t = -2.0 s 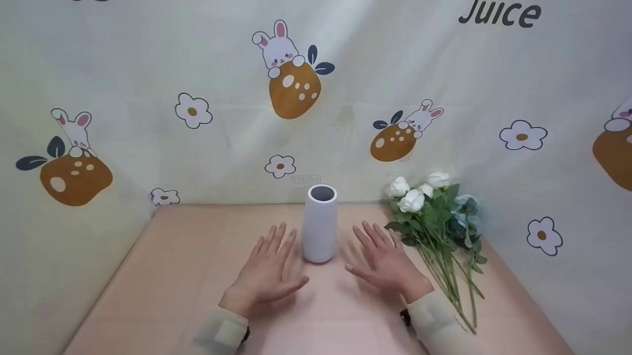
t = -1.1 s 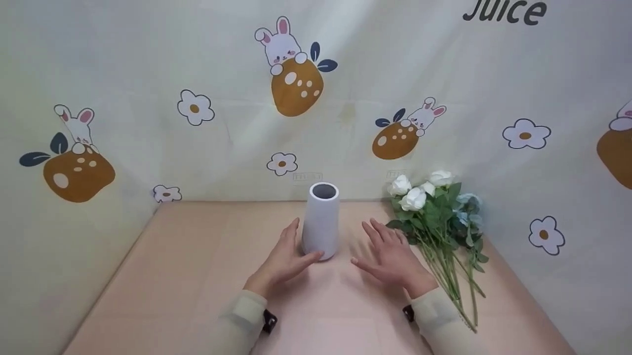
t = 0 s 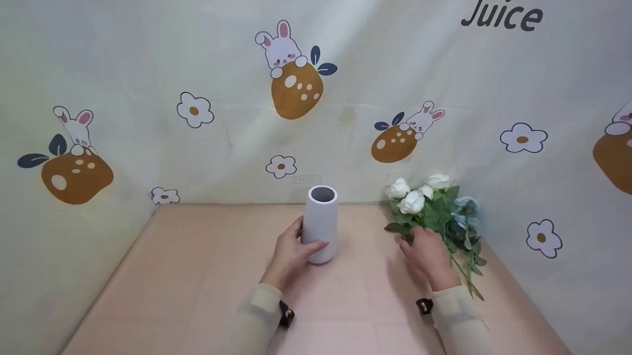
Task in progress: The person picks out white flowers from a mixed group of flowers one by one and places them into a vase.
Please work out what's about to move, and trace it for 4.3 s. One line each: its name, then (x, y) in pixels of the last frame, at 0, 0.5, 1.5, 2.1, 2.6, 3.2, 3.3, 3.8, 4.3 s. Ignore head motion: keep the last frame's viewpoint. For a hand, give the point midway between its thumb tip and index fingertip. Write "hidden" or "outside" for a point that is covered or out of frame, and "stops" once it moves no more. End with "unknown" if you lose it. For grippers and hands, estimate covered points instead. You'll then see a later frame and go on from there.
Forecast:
white rose with broad leaves: (407, 211) (407, 211) (404, 213) (405, 209) (406, 193) (414, 200) (415, 200) (409, 197) (412, 194)
white rose with large bloom: (422, 224) (422, 224) (418, 227) (412, 223) (411, 224) (411, 221) (412, 221) (408, 224) (416, 217)
right hand: (403, 242) (428, 258) (428, 260) (425, 255) (418, 243) (420, 224) (419, 226) (409, 231) (415, 224)

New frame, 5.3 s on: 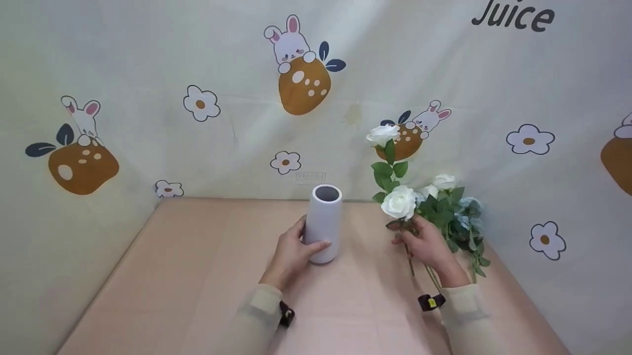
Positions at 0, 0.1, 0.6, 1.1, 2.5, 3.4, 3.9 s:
white rose with broad leaves: (393, 182) (392, 181) (414, 155) (415, 154) (406, 164) (406, 160) (409, 155)
white rose with large bloom: (404, 226) (405, 226) (426, 207) (432, 205) (438, 239) stops
right hand: (395, 228) (394, 228) (408, 207) (413, 200) (406, 209) (401, 210) (393, 205)

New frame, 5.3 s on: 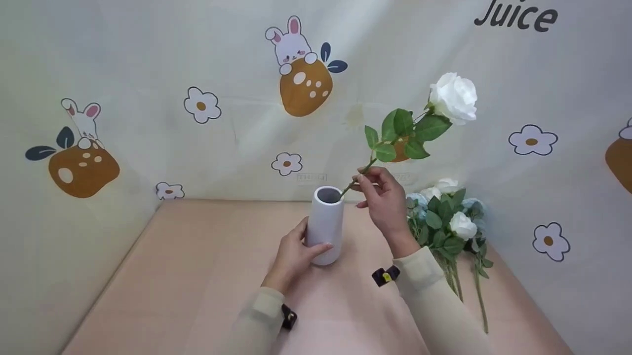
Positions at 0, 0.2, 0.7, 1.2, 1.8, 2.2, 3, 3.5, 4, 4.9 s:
white rose with broad leaves: (403, 136) (386, 141) (347, 142) (336, 145) (310, 180) stops
right hand: (354, 178) (346, 184) (334, 194) (332, 197) (331, 198) (339, 201) (370, 230) (386, 245) (408, 264) (402, 260)

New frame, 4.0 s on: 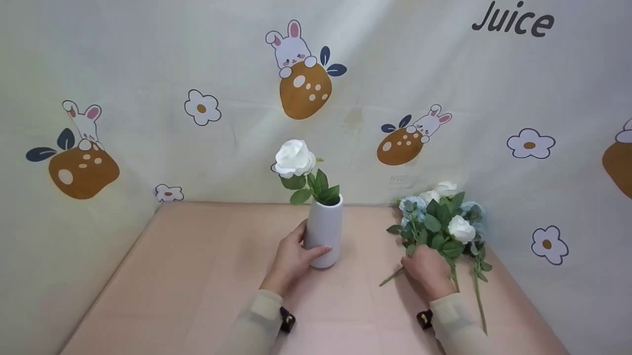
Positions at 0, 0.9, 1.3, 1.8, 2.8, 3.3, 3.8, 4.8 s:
white rose with large bloom: (439, 245) (434, 235) (412, 223) (399, 217) (392, 205) (390, 203) (385, 194) (383, 152)
right hand: (407, 267) (401, 263) (395, 258) (389, 250) (386, 242) (383, 240) (378, 234) (370, 197)

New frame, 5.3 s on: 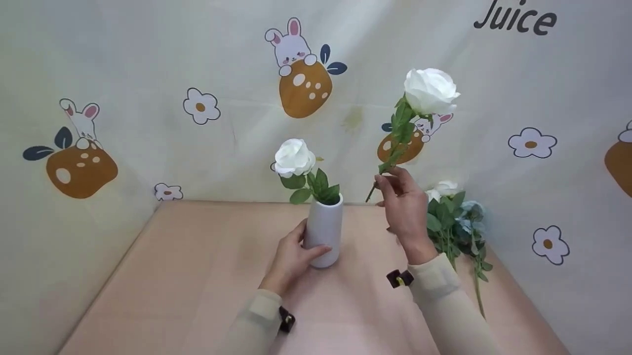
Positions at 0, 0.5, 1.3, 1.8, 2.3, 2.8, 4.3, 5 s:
white rose with large bloom: (404, 132) (386, 132) (368, 132) (369, 132) (348, 146) (341, 151) (334, 177) (334, 177)
right hand: (373, 178) (356, 176) (342, 180) (341, 180) (333, 192) (331, 195) (352, 212) (384, 232)

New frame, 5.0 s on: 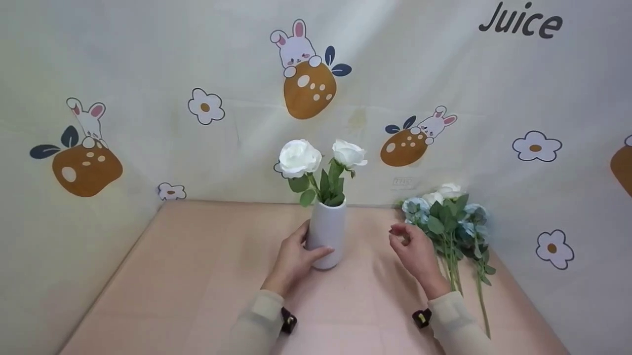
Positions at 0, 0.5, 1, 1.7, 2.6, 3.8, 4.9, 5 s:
blue flower sprig: (428, 248) (428, 248) (427, 249) (412, 252) (396, 257) stops
cream-white rose: (449, 224) (449, 224) (449, 224) (449, 224) (449, 224) (430, 226) (419, 202) (420, 199)
small white rose: (437, 216) (437, 216) (437, 216) (437, 216) (437, 216) (417, 222) (410, 228) (410, 228)
right hand: (387, 234) (405, 245) (426, 257) (411, 260) (420, 254) (426, 269) (413, 247) (413, 245)

